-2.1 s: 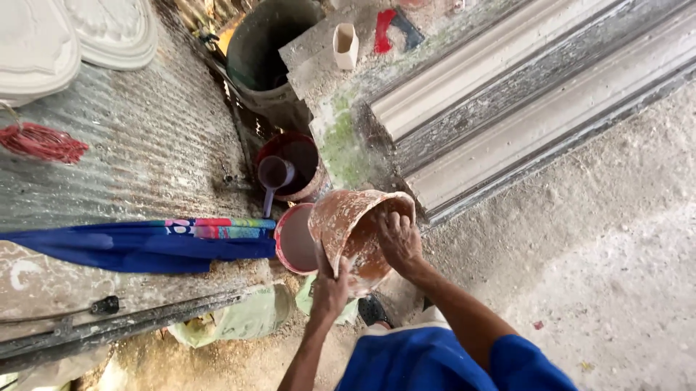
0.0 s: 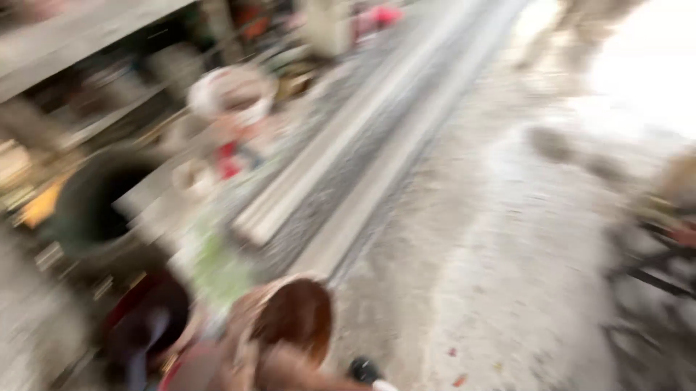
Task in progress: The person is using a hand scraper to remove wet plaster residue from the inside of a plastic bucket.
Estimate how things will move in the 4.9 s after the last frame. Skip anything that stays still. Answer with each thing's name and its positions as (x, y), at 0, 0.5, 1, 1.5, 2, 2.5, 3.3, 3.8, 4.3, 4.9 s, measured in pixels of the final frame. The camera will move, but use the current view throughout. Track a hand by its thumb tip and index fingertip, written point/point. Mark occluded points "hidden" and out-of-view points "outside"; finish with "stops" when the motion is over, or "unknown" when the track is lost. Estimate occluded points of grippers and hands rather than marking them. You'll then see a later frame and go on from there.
orange plaster-stained plastic bucket: (277, 331) (279, 329) (280, 327) (282, 325) (287, 332) (290, 333) (291, 333) (252, 338) (220, 373) (222, 377)
metal hand scraper: hidden hidden (251, 337) (267, 331) (273, 341) (287, 309) (292, 321) (300, 354) (326, 337) (314, 319)

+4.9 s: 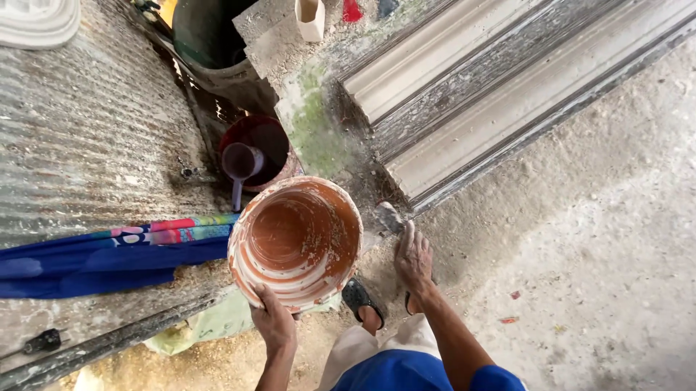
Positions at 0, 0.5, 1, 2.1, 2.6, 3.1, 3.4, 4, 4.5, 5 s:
orange plaster-stained plastic bucket: (295, 243) (284, 247) (238, 256) (244, 320) (236, 317) (325, 222) (331, 225) (356, 225) (350, 224) (340, 217)
metal hand scraper: (393, 222) (416, 244) (341, 295) (374, 214) (365, 221) (353, 231) (343, 238) (338, 244) (344, 246) (342, 264)
left hand: (260, 283)/(259, 278) (246, 292)/(253, 288) (209, 310)/(218, 306) (227, 389)/(237, 369) (214, 382)/(211, 370) (286, 262)/(284, 249) (301, 270)/(300, 254) (317, 260)/(323, 270) (313, 270)/(298, 244) (313, 261)/(290, 244)
right hand: (396, 244)/(405, 228) (427, 269)/(430, 261) (338, 308)/(334, 302) (379, 212)/(386, 194) unknown

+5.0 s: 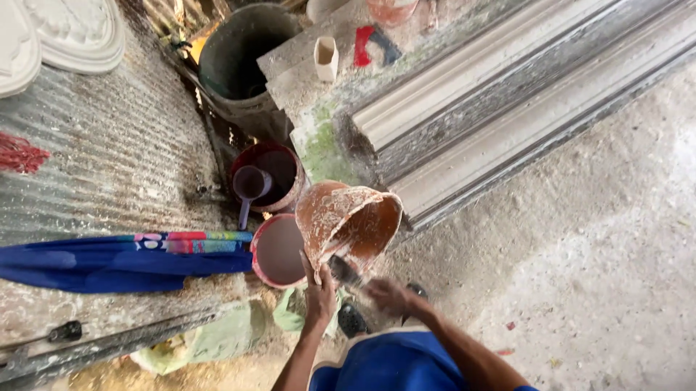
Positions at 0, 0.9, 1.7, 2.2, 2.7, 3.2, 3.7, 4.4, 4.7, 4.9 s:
metal hand scraper: (347, 274) (353, 272) (353, 282) (352, 288) (373, 256) (371, 249) (352, 275) stops
left hand: (322, 267)/(300, 252) (330, 270)/(312, 268) (327, 273)/(316, 273) (333, 266)/(327, 267) (346, 270)/(340, 301) (337, 263)/(317, 245) (326, 265)/(317, 265) (332, 263)/(311, 264) (332, 263)/(338, 283) (345, 261)/(317, 265)
right hand: (365, 289)/(370, 299) (369, 278)/(371, 294) (390, 267)/(396, 262) (380, 308)/(373, 286) (389, 277)/(373, 286) (387, 259)/(389, 269) (364, 283)/(368, 300) (388, 273)/(383, 267) (371, 278)/(370, 278) (371, 270)/(380, 274)

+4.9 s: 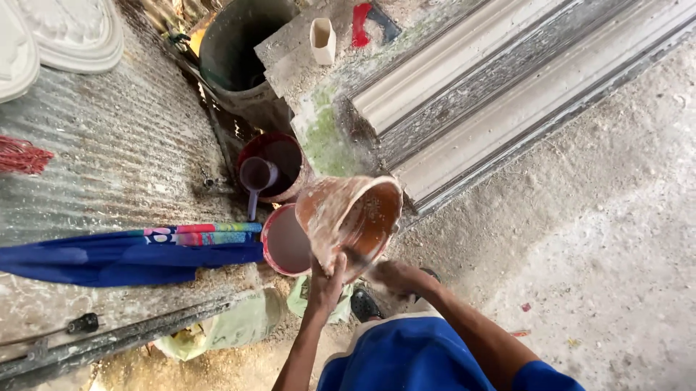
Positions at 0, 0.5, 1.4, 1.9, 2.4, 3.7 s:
orange plaster-stained plastic bucket: (348, 225) (349, 224) (350, 219) (344, 230) (343, 234) (361, 231)
metal hand scraper: (360, 262) (351, 246) (371, 213) (337, 259) (354, 248) (370, 269)
left hand: (349, 253)/(323, 257) (340, 251)/(310, 241) (341, 251)/(307, 238) (331, 269)/(302, 256) (318, 277)/(303, 276) (337, 270)/(324, 258)
right hand: (379, 260)/(389, 264) (361, 266)/(373, 270) (384, 234)/(377, 218) (345, 277)/(359, 285) (374, 265)/(386, 272) (384, 284)/(386, 296)

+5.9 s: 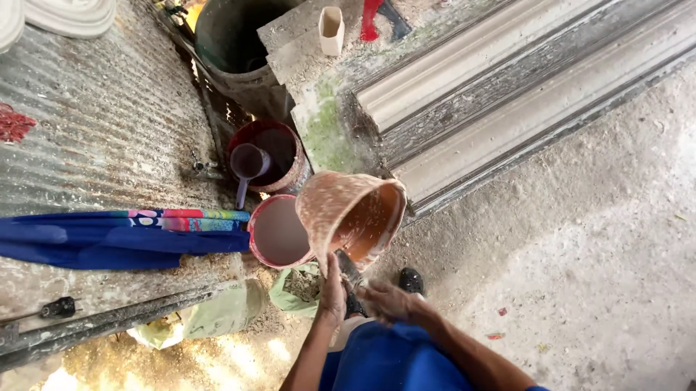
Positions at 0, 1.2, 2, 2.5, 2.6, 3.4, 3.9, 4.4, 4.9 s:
orange plaster-stained plastic bucket: (350, 219) (354, 220) (356, 217) (352, 218) (349, 220) (318, 219) (301, 224) (320, 218) (322, 216)
metal hand scraper: (351, 272) (398, 260) (400, 243) (392, 253) (399, 243) (390, 238) (396, 223) (414, 242) (425, 257)
left hand: (332, 255)/(325, 251) (335, 254)/(322, 253) (335, 252)/(326, 251) (324, 245)/(314, 247) (309, 241)/(324, 251) (308, 260)/(338, 256) (289, 265)/(319, 263) (303, 257)/(331, 259) (303, 257)/(329, 259)
right hand: (354, 283)/(371, 309) (409, 276)/(415, 276) (405, 273)/(411, 275) (389, 284)/(406, 279) (405, 271)/(412, 272) (386, 255)/(394, 255) (399, 245)/(403, 242) (420, 257)/(419, 280) (424, 275)/(430, 281)

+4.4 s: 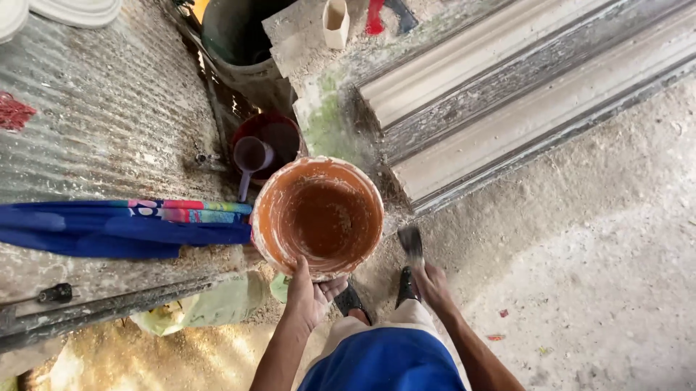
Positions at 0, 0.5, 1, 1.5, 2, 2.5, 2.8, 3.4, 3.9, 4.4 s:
orange plaster-stained plastic bucket: (318, 218) (320, 216) (337, 219) (361, 234) (362, 230) (375, 228) (369, 217) (364, 217) stops
metal hand scraper: (412, 247) (423, 262) (470, 259) (366, 214) (402, 220) (393, 268) (399, 215) (369, 233) (344, 248) (341, 236)
left hand: (299, 256)/(327, 260) (299, 256)/(325, 260) (301, 248)/(309, 257) (337, 247)/(322, 230) (329, 250)/(315, 225) (354, 246)/(341, 216) (336, 245)/(316, 220) (330, 256)/(309, 233) (332, 254)/(310, 230) (331, 252)/(310, 241)
right hand: (417, 262)/(415, 285) (421, 280)/(428, 286) (458, 279)/(455, 286) (383, 245)/(373, 219) (405, 246)/(409, 235) (403, 274)/(408, 273) (395, 244)/(402, 237) (371, 245)/(370, 217) (363, 239)/(359, 245) (347, 254)/(350, 265)

